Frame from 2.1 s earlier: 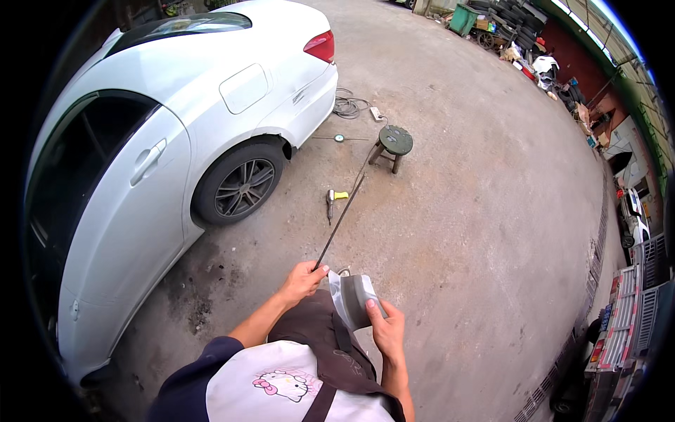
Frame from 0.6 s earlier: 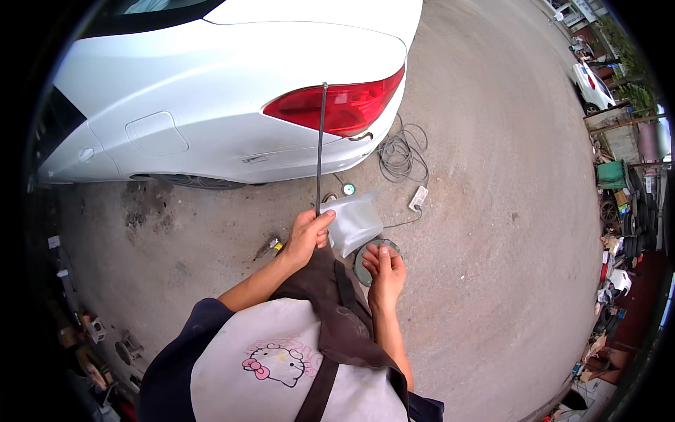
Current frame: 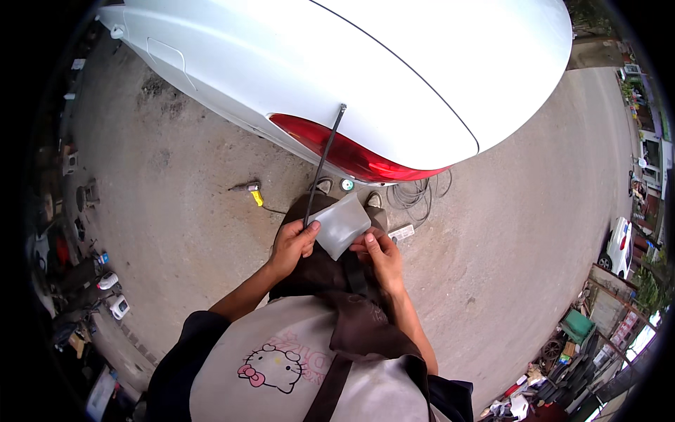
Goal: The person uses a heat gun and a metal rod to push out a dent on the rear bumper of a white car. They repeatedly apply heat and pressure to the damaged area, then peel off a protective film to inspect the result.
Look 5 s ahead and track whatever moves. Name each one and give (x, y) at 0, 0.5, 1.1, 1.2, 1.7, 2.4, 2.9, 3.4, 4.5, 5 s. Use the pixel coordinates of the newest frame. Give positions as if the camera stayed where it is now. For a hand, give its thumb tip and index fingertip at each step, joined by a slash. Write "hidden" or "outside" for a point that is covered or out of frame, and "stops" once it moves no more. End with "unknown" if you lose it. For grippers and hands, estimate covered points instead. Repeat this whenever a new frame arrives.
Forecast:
long black rod: (324, 160) (300, 223) (291, 177) (294, 174) (313, 163) (282, 178) (328, 155) (331, 143) hidden hidden
bent grey sheet: (341, 225) (358, 245) (344, 204) (349, 203) (370, 200) (358, 233) (371, 225) (361, 213) (348, 199) (363, 216)
left hand: (315, 222)/(314, 237) (329, 254)/(338, 265) (320, 205)/(324, 218) (326, 201)/(328, 215) (350, 193)/(359, 199) (315, 214)/(338, 222) (341, 207)/(344, 220) (337, 199)/(340, 210) (338, 245)/(332, 242) (332, 238)/(337, 230)
right hand: (367, 235)/(362, 231) (375, 228)/(378, 229) (375, 213)/(373, 214) (380, 213)/(376, 217) (389, 206)/(375, 211) (381, 233)/(365, 218) (392, 223)/(395, 199) (375, 225)/(385, 197) (357, 209)/(358, 210) (378, 230)/(373, 226)

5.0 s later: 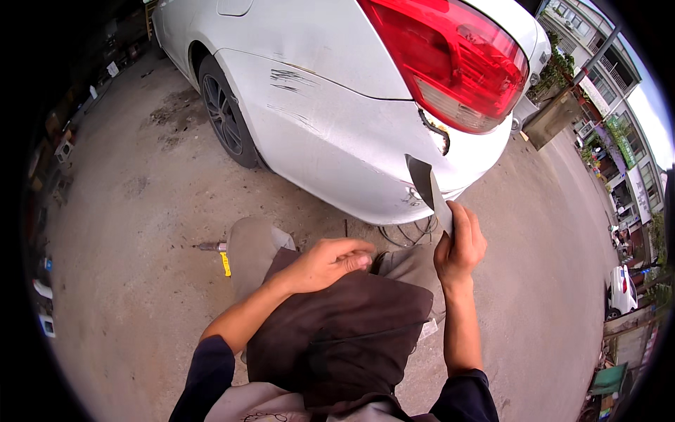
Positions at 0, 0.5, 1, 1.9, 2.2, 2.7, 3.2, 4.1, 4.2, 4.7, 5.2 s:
bent grey sheet: (430, 192) (446, 147) (441, 147) (443, 125) (442, 123) (455, 118) (448, 117) (449, 125) stops
left hand: (366, 258)/(371, 252) (420, 152)/(429, 136) (425, 166)/(417, 134) (467, 164)/(426, 112) (465, 161)/(426, 113) (475, 148)/(428, 106) (472, 150)/(424, 108) (435, 157)/(410, 137) (399, 160)/(376, 143) (252, 288)/(251, 289) (236, 278)/(225, 277)
right hand: (454, 224)/(453, 201) (470, 188)/(471, 166) (461, 183)/(461, 170) (472, 165)/(478, 150) (475, 160)/(475, 147) (489, 158)/(492, 146) (475, 158)/(482, 141) (398, 262)/(405, 247) (373, 256)/(376, 244) (352, 273)/(356, 271) (353, 278)/(369, 270)

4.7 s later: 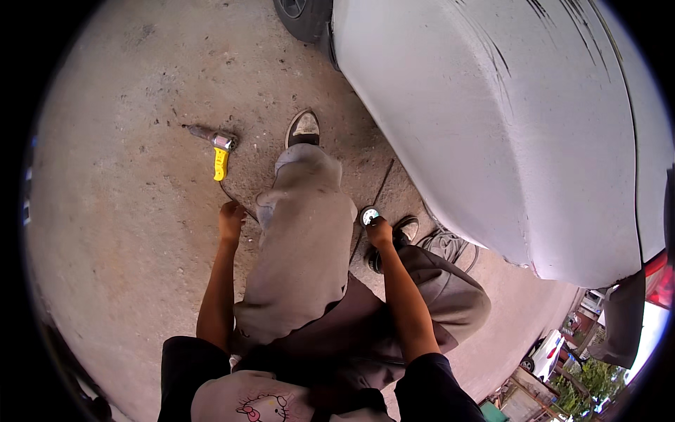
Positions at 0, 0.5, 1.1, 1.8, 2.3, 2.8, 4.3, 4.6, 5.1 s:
long black rod: (374, 203) (374, 203) (374, 203) (374, 203) (374, 203) (368, 203) (368, 222) (352, 218) (343, 209)
heat gun with yellow handle: (220, 142) (217, 139) (244, 191) (387, 248) (415, 279) (417, 280) (443, 300) (448, 308) (433, 300)
small green and white disc: (369, 216) (367, 216) (346, 213) stops
left hand: (241, 205)/(239, 202) (225, 177)/(211, 171) (243, 224)/(232, 219) (203, 226)/(204, 225) (329, 184)/(330, 180) (353, 243)/(353, 246) (325, 245)/(317, 239) (332, 238)/(325, 231) (322, 230)/(318, 222)
right hand: (366, 223)/(371, 221) (363, 219)/(382, 218) (324, 249)/(330, 247) (359, 246)/(359, 249) (397, 289)/(395, 290) (397, 294)/(398, 296) (414, 297)/(417, 292) (425, 311)/(426, 303) (423, 307)/(422, 299)

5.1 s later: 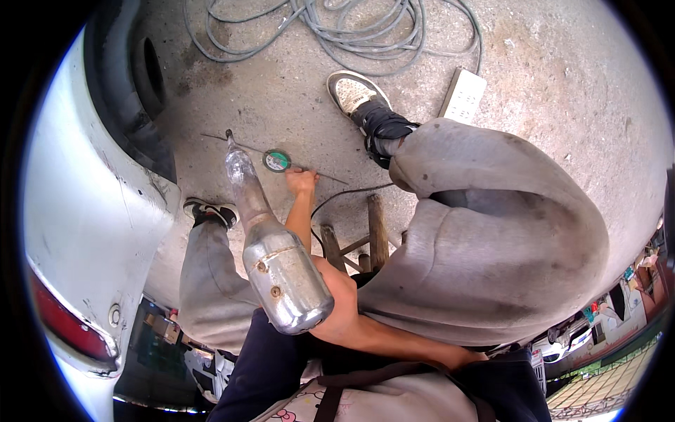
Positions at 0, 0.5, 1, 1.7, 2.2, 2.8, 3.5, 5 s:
long black rod: (276, 158) (253, 200) (232, 243) (151, 321) (205, 308) (256, 396) hidden (374, 238)
heat gun with yellow handle: (280, 269) (227, 296) (273, 225) (245, 210) (257, 249) (235, 299) (237, 258) (229, 285)
small wooden stool with green seat: (355, 243) (355, 243) (355, 243) (355, 243) (355, 243) (355, 243) (355, 243) (399, 214)
left hand: (312, 167)/(303, 168) (260, 195)/(263, 197) (261, 227)/(260, 221) (202, 341)/(201, 343) (219, 336)/(217, 335) (256, 373)/(252, 369) (384, 321)/(390, 317) (365, 231)/(365, 226)
right hand: (271, 305)/(289, 262) (251, 309)/(266, 290) (287, 237)/(291, 236) (262, 217)/(271, 201) (280, 255)/(285, 247) (258, 306)/(265, 298) (258, 279)/(256, 262) (251, 283)/(254, 276)

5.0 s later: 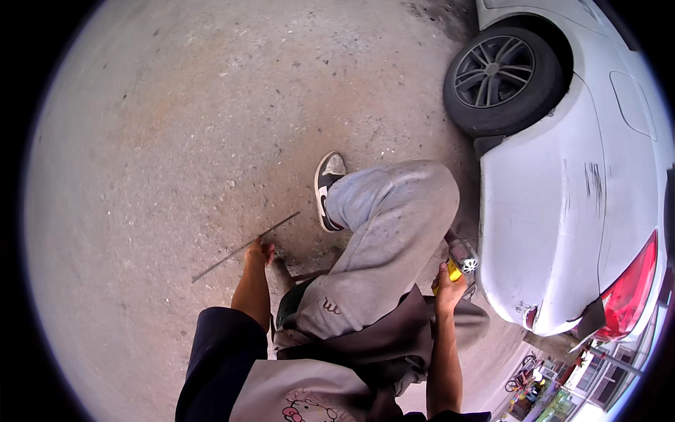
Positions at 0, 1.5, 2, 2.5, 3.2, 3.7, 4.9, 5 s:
long black rod: (246, 246) outside (506, 35) (428, 67) (528, 145) (553, 167) (562, 205) (559, 194)
heat gun with yellow handle: (461, 257) (497, 319) (475, 310) (480, 307) (494, 321) (486, 338) (449, 326) (440, 323)
left hand: (254, 235)/(266, 242) (470, 165)/(462, 169) (481, 150)/(475, 149) (452, 169)/(449, 170) (529, 199)/(525, 197) (549, 193)/(542, 180) (565, 216)/(561, 208) (560, 208)/(554, 201)
right hand: (443, 262)/(444, 270) (481, 321)/(481, 323) (468, 303)/(466, 305) (470, 302)/(467, 305) (484, 326)/(487, 320) (479, 347)/(478, 338) (441, 325)/(452, 322) (432, 321)/(443, 320)

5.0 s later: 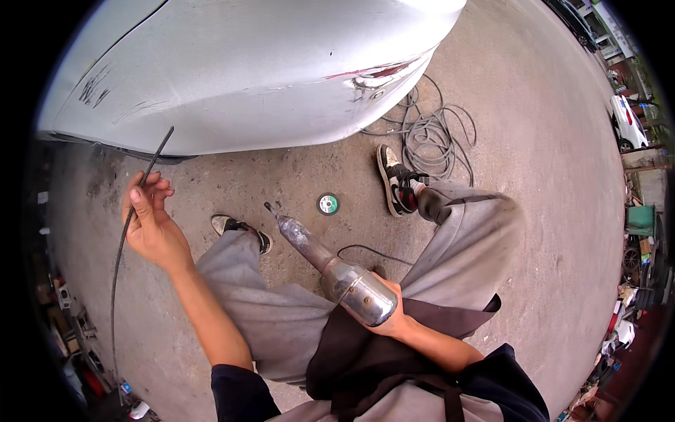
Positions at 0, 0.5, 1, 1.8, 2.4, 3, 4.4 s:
long black rod: (117, 258) (139, 270) (164, 253) (153, 257) (51, 203) hidden (286, 173)
heat gun with yellow handle: (353, 287) (344, 312) (354, 324) (352, 294) (449, 164) (448, 122) (451, 93)
left hand: (131, 193)/(140, 173) (157, 215)/(165, 203) (196, 207)/(201, 202) (191, 207)/(195, 201) (106, 30)/(122, 25) unknown
right hand: (343, 305)/(347, 285) (340, 323)/(347, 304) (350, 337)/(361, 307) (349, 315)/(359, 287) (386, 190)/(394, 183) (385, 152)/(381, 150) (432, 120)/(410, 131)

